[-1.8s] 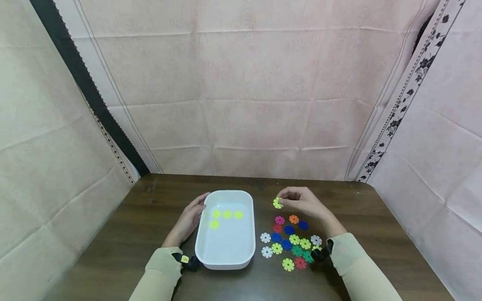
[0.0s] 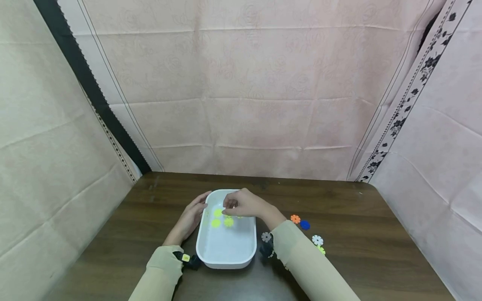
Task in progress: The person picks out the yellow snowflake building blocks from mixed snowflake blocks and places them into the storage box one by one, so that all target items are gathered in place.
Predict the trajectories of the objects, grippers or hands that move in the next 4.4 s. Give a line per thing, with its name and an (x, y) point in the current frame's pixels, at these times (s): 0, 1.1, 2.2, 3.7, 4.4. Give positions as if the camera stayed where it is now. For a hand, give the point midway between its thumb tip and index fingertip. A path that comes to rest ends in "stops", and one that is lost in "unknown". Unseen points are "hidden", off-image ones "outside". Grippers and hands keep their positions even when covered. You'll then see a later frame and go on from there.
right hand: (222, 211) (236, 201) (284, 224) (277, 248) (277, 241)

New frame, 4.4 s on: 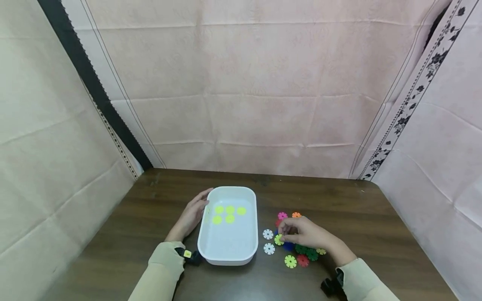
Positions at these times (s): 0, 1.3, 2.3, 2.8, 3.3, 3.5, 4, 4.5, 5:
yellow snowflake block: (279, 239) (242, 215) stops
right hand: (279, 238) (240, 212) (231, 212) (231, 207) (238, 204) (243, 204) (249, 205) (266, 213) (293, 227)

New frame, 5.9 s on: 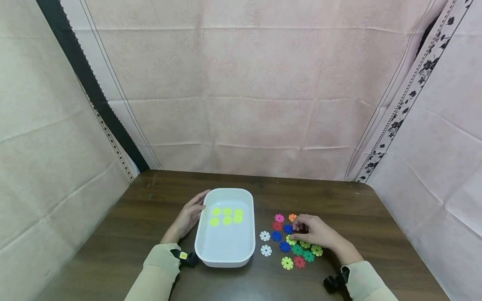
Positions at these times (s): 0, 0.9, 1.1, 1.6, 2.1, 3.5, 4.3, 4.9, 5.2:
yellow snowflake block: (291, 240) (291, 238) (291, 238) (292, 234) (291, 231) (235, 219) (216, 230) (213, 233) (213, 233)
right hand: (291, 235) (291, 238) (291, 238) (291, 232) (290, 228) (232, 216) (215, 226) stops

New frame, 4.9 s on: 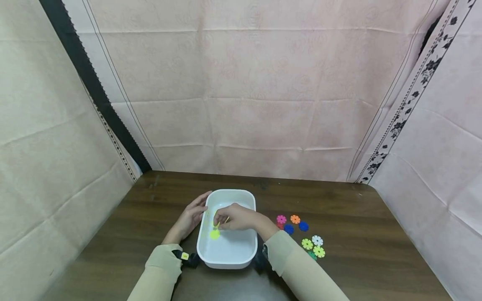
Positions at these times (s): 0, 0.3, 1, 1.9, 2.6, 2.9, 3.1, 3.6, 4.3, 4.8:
right hand: (216, 227) (215, 226) (214, 219) (253, 217) (299, 230) (306, 235) (306, 239) (305, 242) stops

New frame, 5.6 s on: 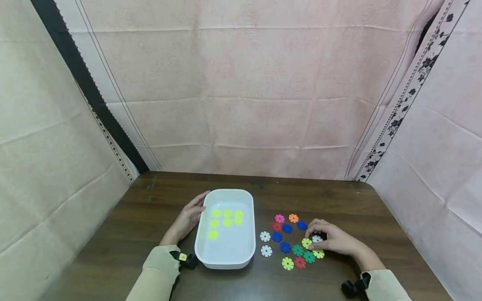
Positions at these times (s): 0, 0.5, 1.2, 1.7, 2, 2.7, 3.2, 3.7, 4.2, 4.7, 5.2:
yellow snowflake block: (307, 243) (308, 239) (290, 227) (260, 222) (235, 227) (226, 233) stops
right hand: (306, 243) (308, 236) (290, 224) (259, 219) (233, 224) (223, 231) (222, 231) (219, 229) (219, 224) (228, 217) (255, 217)

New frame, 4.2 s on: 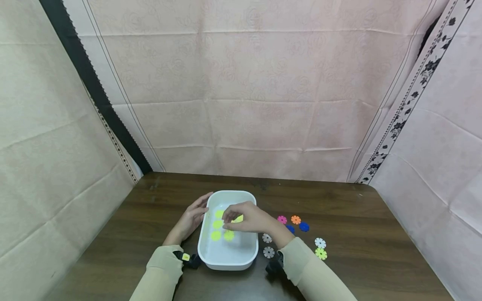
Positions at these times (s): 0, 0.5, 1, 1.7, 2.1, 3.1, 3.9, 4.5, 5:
yellow snowflake block: (321, 253) (321, 253) (321, 253) (321, 253) (321, 253) (318, 253) (320, 254) (321, 245) (312, 237)
right hand: (222, 225) (230, 218) (258, 218) (323, 242) (326, 251) (321, 252) (321, 253) (322, 243) (313, 235)

